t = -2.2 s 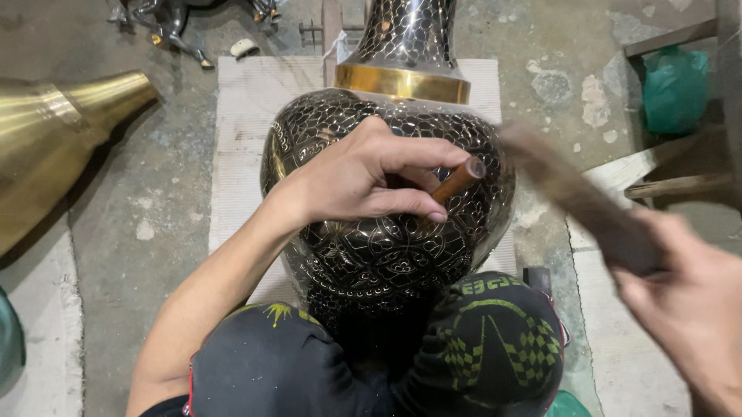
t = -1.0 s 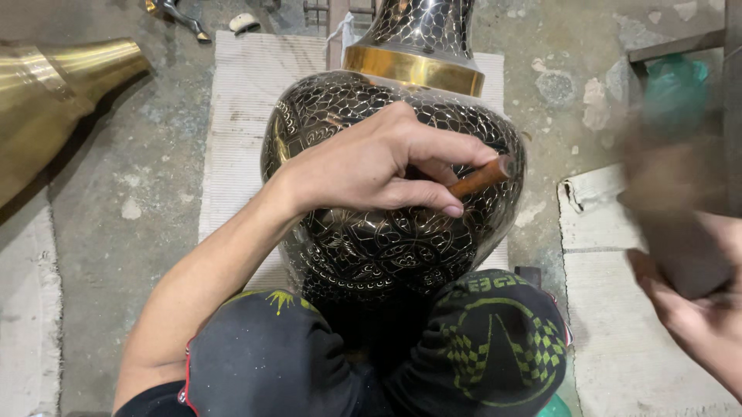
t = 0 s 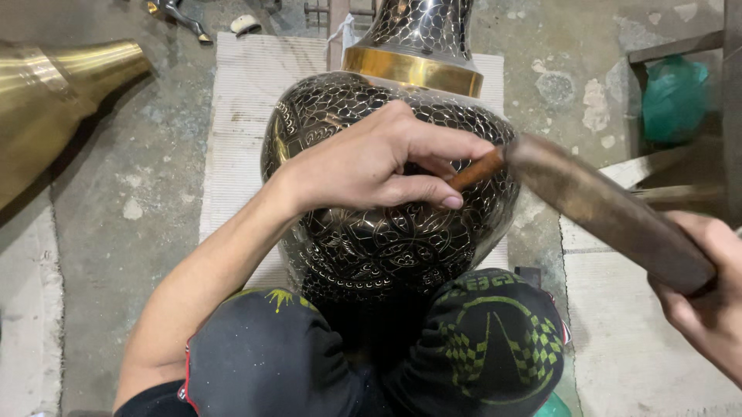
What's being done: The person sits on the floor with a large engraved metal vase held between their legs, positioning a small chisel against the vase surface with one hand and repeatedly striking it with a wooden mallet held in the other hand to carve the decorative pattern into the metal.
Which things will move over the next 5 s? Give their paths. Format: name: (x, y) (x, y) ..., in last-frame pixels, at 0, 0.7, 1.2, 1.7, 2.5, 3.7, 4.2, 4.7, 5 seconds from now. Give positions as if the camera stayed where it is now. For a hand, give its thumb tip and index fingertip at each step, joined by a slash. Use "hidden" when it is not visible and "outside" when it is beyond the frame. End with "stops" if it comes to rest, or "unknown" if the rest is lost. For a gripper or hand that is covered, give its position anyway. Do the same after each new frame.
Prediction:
wooden mallet stick: (610, 214) (700, 220) (583, 198) (665, 142) (609, 177) (600, 183) (621, 168) (572, 178) (697, 148)
small orange-handled chisel: (479, 170) (484, 166) (440, 164) (448, 166) (448, 175) (449, 175) (448, 168) (441, 150) (451, 157)
left hand: (461, 203)/(499, 154) (465, 201)/(495, 154) (443, 197)/(453, 158) (445, 198)/(463, 144) (446, 204)/(463, 153) (441, 201)/(464, 153) (440, 200)/(459, 162) (439, 184)/(457, 133) (443, 187)/(467, 142)
right hand: (649, 268)/(651, 231) (665, 248)/(659, 246) (620, 260)/(627, 215) (656, 234)/(661, 192) (677, 225)/(684, 194) (658, 224)/(654, 204) (667, 230)/(660, 192) (654, 236)/(645, 184) (669, 225)/(665, 173)

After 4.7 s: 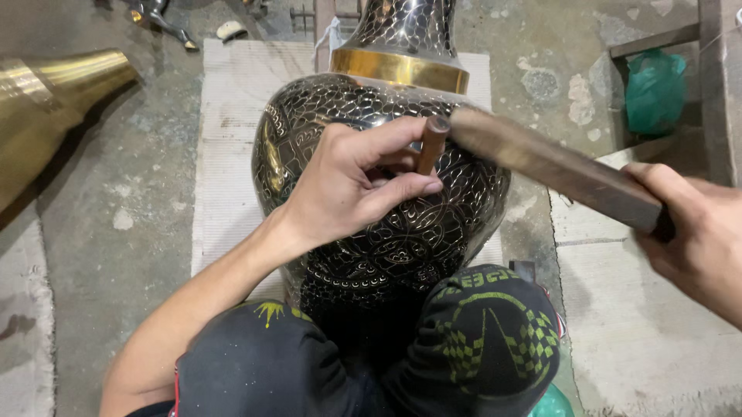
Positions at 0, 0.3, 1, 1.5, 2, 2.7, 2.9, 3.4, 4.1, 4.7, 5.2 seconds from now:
wooden mallet stick: (561, 171) (680, 138) (630, 123) (591, 151) (652, 76) (580, 155) (581, 158) (615, 125) (585, 129) (700, 56) (574, 176)
small orange-handled chisel: (431, 147) (441, 153) (425, 159) (428, 160) (425, 159) (424, 169) (427, 173) (425, 161) (420, 152) (409, 154) (380, 109)
left hand: (431, 181)/(446, 129) (435, 184)/(456, 139) (438, 184)/(440, 155) (440, 190)/(445, 156) (430, 186)/(433, 156) (429, 187)/(439, 151) (432, 190)/(433, 161) (428, 191)/(437, 160) (428, 182)/(437, 143) (423, 182)/(412, 178) (394, 148)/(389, 121)
right hand: (643, 225)/(632, 175) (657, 213)/(651, 163) (661, 229)/(661, 168) (638, 208)/(620, 142) (658, 197)/(641, 132) (662, 194)/(644, 131) (668, 195)/(650, 131) (671, 205)/(655, 142) (671, 196)/(644, 129) (669, 203)/(648, 139) (634, 231)/(627, 166)

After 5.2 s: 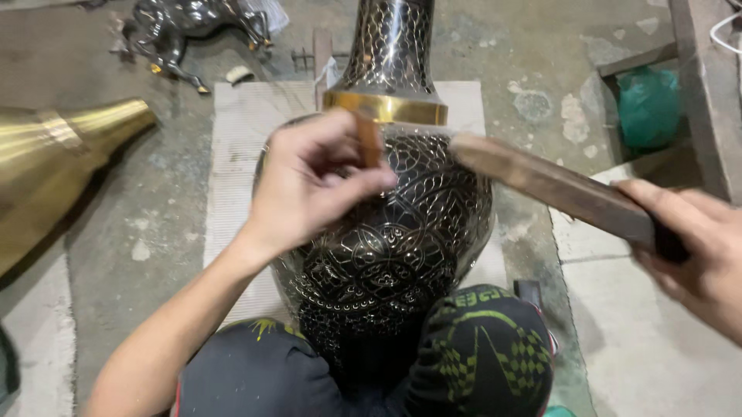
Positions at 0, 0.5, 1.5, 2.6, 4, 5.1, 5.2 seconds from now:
wooden mallet stick: (568, 193) (529, 204) (541, 203) (488, 194) (481, 204) (499, 205) (486, 225)
small orange-handled chisel: (369, 141) (402, 154) (408, 185) (369, 183) (370, 190) (385, 172) (390, 174)
left hand: (384, 176)/(377, 151) (404, 184)/(413, 139) (408, 218)/(419, 182) (375, 214)/(385, 177) (377, 210)/(389, 173) (392, 206)/(399, 176) (391, 211)/(403, 172)
right hand: (633, 246)/(618, 182) (585, 246)/(573, 199) (593, 229)/(582, 188) (564, 232)/(540, 175) (550, 232)/(522, 177) (550, 254)/(534, 201) (547, 264)/(526, 214)

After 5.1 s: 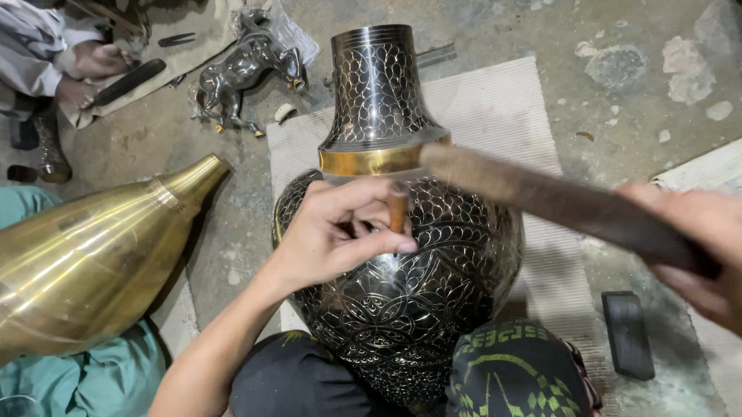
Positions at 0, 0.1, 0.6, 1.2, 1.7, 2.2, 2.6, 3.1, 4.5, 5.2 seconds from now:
wooden mallet stick: (570, 206) (557, 229) (610, 173) (586, 215) (567, 222) (644, 219) (650, 164) (610, 179) (561, 226) (571, 214)
small orange-handled chisel: (398, 210) (404, 210) (413, 217) (405, 208) (406, 220) (405, 212) (406, 209) (405, 207) (398, 225) (404, 215)
left hand: (409, 244)/(413, 212) (409, 248)/(418, 206) (412, 257)/(414, 236) (407, 245)/(420, 198) (403, 247)/(422, 202) (405, 248)/(425, 198) (405, 243)/(425, 195) (405, 243)/(424, 194) (400, 253)/(413, 217) (406, 253)/(417, 216)
right hand: (649, 264)/(618, 199) (648, 275)/(612, 213) (664, 261)/(633, 201) (643, 269)/(629, 206) (654, 251)/(624, 191) (655, 250)/(622, 195) (652, 252)/(618, 199) (653, 246)/(617, 198) (653, 268)/(617, 202) (638, 259)/(614, 204)

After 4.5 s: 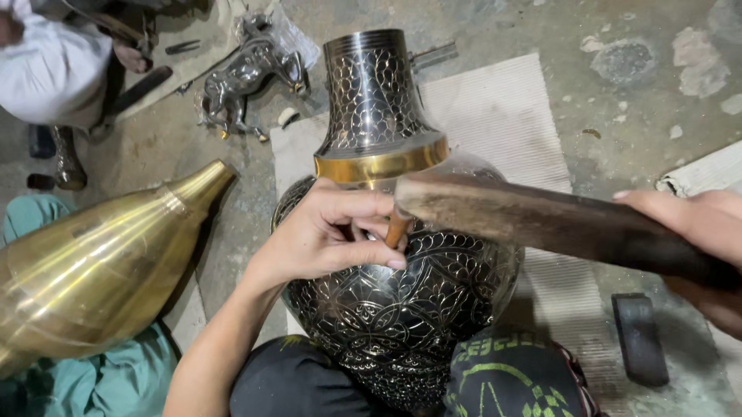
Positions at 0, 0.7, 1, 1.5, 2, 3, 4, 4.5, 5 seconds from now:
wooden mallet stick: (568, 226) (579, 214) (573, 214) (559, 234) (587, 182) (602, 179) (575, 183) (566, 207) (627, 167)
small orange-handled chisel: (397, 229) (403, 219) (412, 217) (402, 207) (402, 211) (404, 203) (402, 206) (401, 210) (411, 205)
left hand: (400, 257)/(412, 221) (405, 257)/(416, 220) (408, 257)/(421, 234) (405, 249)/(416, 207) (403, 248)/(417, 207) (403, 241)/(418, 206) (401, 244)/(415, 216) (405, 249)/(416, 213) (412, 248)/(428, 203)
right hand: (665, 269)/(626, 201) (650, 260)/(624, 203) (654, 260)/(626, 209) (631, 279)/(608, 219) (640, 226)/(628, 200) (634, 226)/(615, 190) (633, 232)/(610, 171) (636, 248)/(614, 187) (636, 241)/(635, 191)

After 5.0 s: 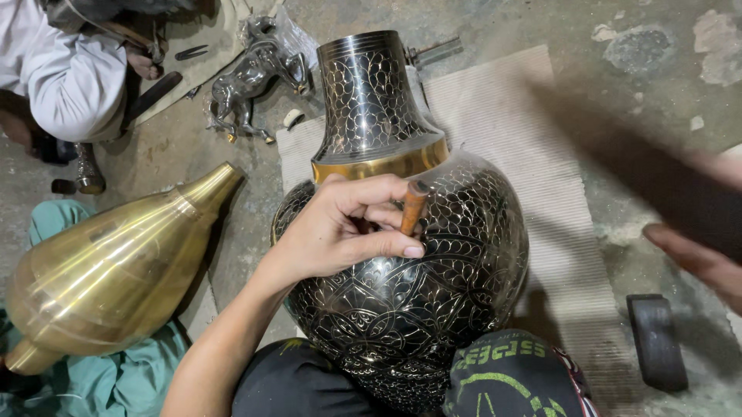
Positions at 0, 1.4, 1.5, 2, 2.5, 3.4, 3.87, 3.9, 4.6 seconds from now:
wooden mallet stick: (643, 162) (577, 206) (641, 122) (576, 205) (632, 144) (643, 157) (581, 210) (581, 216) (589, 221)
small orange-handled chisel: (413, 208) (416, 214) (418, 209) (415, 209) (413, 204) (411, 207) (419, 203) (418, 203) (433, 223)
left hand: (414, 252)/(430, 206) (415, 249)/(432, 205) (414, 248)/(434, 196) (410, 243)/(430, 197) (408, 242)/(429, 196) (407, 244)/(429, 203) (417, 247)/(429, 208) (419, 247)/(430, 209) (422, 259)/(445, 232)
right hand: (653, 240)/(652, 188) (654, 246)/(629, 189) (656, 246)/(632, 188) (663, 247)/(634, 193) (637, 236)/(640, 201) (621, 232)/(622, 206) (652, 268)/(638, 206) (651, 271)/(638, 208) (631, 270)/(628, 220)

